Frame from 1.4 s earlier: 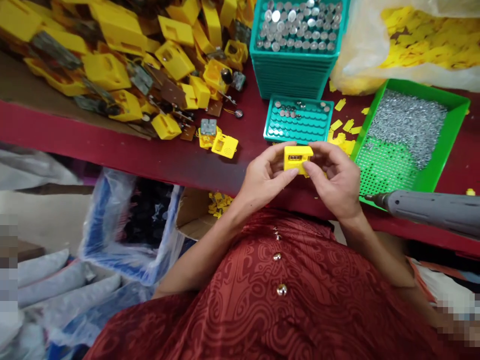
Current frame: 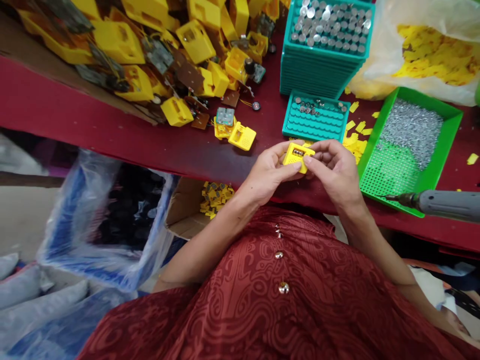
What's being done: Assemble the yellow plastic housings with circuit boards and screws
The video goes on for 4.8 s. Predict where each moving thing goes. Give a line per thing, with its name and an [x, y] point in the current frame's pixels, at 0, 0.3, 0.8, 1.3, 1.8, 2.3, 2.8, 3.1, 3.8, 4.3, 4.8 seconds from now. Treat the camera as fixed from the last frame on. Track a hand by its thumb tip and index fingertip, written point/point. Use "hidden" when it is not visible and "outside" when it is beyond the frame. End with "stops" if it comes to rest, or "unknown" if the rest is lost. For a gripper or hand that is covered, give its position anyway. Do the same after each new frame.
yellow plastic housing: [299, 157] [297, 151] [302, 139] [307, 121] [293, 122] [287, 136] [286, 139] [288, 146] [286, 146] [285, 146] [268, 134]
left hand: [307, 165]/[305, 145] [308, 159]/[302, 137] [301, 149]/[307, 122] [300, 132]/[311, 111] [298, 128]/[298, 106] [291, 136]/[292, 125] [289, 139]/[284, 125] [293, 146]/[287, 132] [292, 146]/[283, 134] [285, 144]/[291, 139] [274, 135]/[286, 126]
right hand: [295, 159]/[308, 152] [304, 154]/[307, 143] [298, 136]/[298, 136] [312, 122]/[312, 124] [312, 128]/[315, 116] [320, 128]/[315, 122] [304, 132]/[300, 140] [299, 144]/[300, 151] [317, 124]/[309, 122] [317, 126]/[313, 121] [316, 129]/[310, 124]

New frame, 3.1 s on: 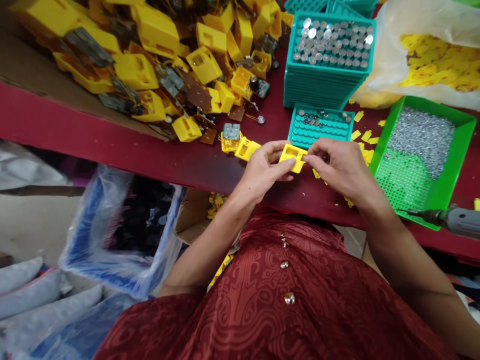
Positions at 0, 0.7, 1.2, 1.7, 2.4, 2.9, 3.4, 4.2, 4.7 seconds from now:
yellow plastic housing: [293, 158] [291, 158] [290, 159] [273, 148] [294, 162] [296, 159] [297, 159] [294, 159] [293, 157]
silver button cell battery: hidden hidden [322, 139] [321, 138] [313, 148] [305, 154] hidden hidden hidden
left hand: [298, 158]/[291, 145] [297, 159]/[288, 147] [290, 157]/[296, 152] [279, 150]/[291, 139] [298, 164]/[293, 152] [297, 163]/[296, 145] [302, 166]/[298, 146] [296, 164]/[293, 146] [295, 162]/[293, 144]
right hand: [304, 157]/[305, 162] [321, 134]/[313, 133] [321, 136]/[317, 132] [320, 139]/[314, 135] [305, 146]/[312, 149] [300, 153]/[306, 156] [297, 156]/[302, 161] [302, 127]/[309, 140] [302, 144]/[307, 140]

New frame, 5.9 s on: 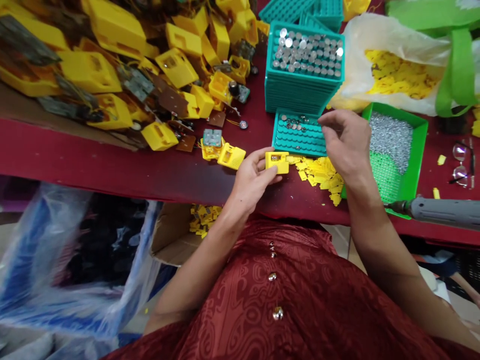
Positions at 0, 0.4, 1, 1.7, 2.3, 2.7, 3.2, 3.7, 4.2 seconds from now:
yellow plastic housing: [277, 162] [276, 165] [276, 164] [279, 166] [284, 173] [283, 168] [284, 167] [284, 167] [289, 170]
silver button cell battery: [320, 122] [298, 149] [277, 161] hidden hidden hidden hidden hidden hidden
left hand: [279, 166]/[274, 150] [279, 168]/[273, 153] [279, 163]/[277, 152] [283, 169]/[280, 154] [290, 169]/[285, 160] [287, 160]/[287, 159] [283, 162]/[283, 155] [284, 160]/[283, 153] [295, 168]/[286, 157]
right hand: [320, 131]/[311, 125] [298, 148]/[294, 149] [279, 160]/[278, 162] [284, 162]/[291, 163] [300, 159]/[306, 163] [295, 165]/[298, 166] [299, 166]/[290, 167] [305, 166]/[299, 166] [303, 170]/[295, 171]

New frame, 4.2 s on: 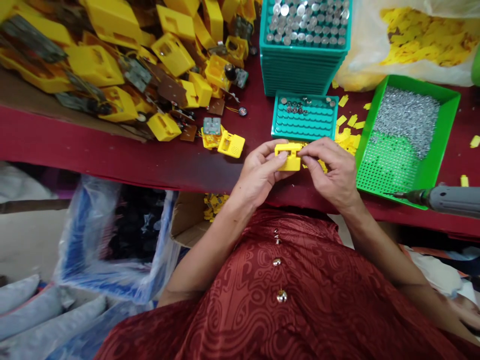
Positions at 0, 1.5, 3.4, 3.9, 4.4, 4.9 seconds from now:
yellow plastic housing: [288, 156] [302, 152] hidden hidden hidden hidden
yellow plastic housing: [231, 144] [231, 144] [231, 144] [231, 144] [210, 146] [177, 150]
left hand: [293, 153]/[285, 143] [306, 156]/[301, 152] [279, 170]/[275, 166] [244, 157]/[219, 131] [213, 151]/[213, 147] [184, 151]/[183, 143]
right hand: [303, 156]/[294, 157] [306, 146]/[301, 155] unknown

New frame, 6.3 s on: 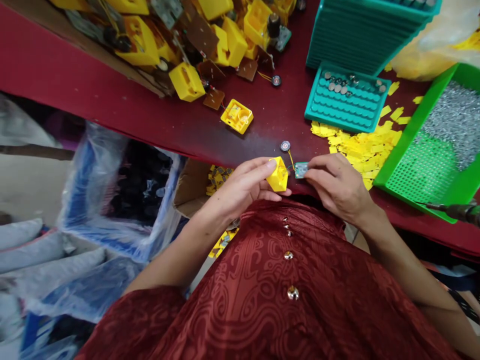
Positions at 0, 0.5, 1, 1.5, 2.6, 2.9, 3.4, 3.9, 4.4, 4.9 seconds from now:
yellow plastic housing: [277, 174] [277, 172] [278, 161] [284, 167] [302, 165] [302, 167] [304, 169] [304, 167] [298, 162] [307, 171]
small circuit board with wired buzzer: [301, 170] [299, 159] [296, 147] [299, 141] [309, 139] [309, 141] [317, 146] [318, 146] [314, 135] [330, 145]
left hand: [288, 161]/[285, 166] [291, 162]/[285, 169] [281, 155]/[282, 152] [302, 169]/[289, 155] [315, 157]/[312, 155] [316, 157]/[313, 156] [317, 162]/[316, 156] [311, 155]/[311, 153] [327, 165]/[308, 145] [339, 180]/[325, 159]
right hand: [310, 179]/[301, 177] [285, 145]/[280, 142] [309, 128]/[312, 118] [324, 161]/[318, 158] [313, 170]/[308, 169] [316, 171]/[306, 170] [318, 173]/[311, 182] [323, 177]/[309, 178] [336, 170]/[322, 160] [342, 147]/[338, 125]

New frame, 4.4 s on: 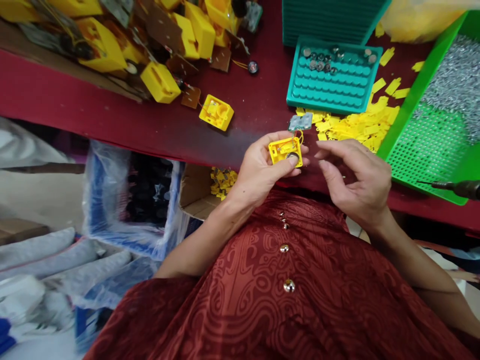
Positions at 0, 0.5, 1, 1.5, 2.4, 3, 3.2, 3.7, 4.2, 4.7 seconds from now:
yellow plastic housing: [286, 153] [295, 162] [291, 160] [284, 155] [271, 142] [282, 148] [282, 148] [286, 145] [297, 152] [300, 154]
small circuit board with wired buzzer: [301, 122] [321, 129] [320, 120] [275, 155] [273, 165] [275, 176] [276, 177] [280, 174] [297, 153] [301, 155]
left hand: [311, 154]/[293, 134] [322, 171]/[310, 147] [310, 173]/[302, 146] [279, 128]/[288, 148] [271, 146]/[284, 130] [282, 158]/[293, 132] [287, 152]/[295, 133] [296, 154]/[299, 128] [303, 170]/[306, 131] [313, 152]/[311, 134]
right hand: [322, 159]/[306, 149] [328, 133]/[324, 107] [318, 114]/[324, 119] [285, 153]/[272, 156] [285, 166]/[274, 168] [287, 176]/[278, 180] [289, 175]/[278, 181] [292, 174]/[284, 182] [306, 151]/[293, 148] [314, 150]/[292, 144]

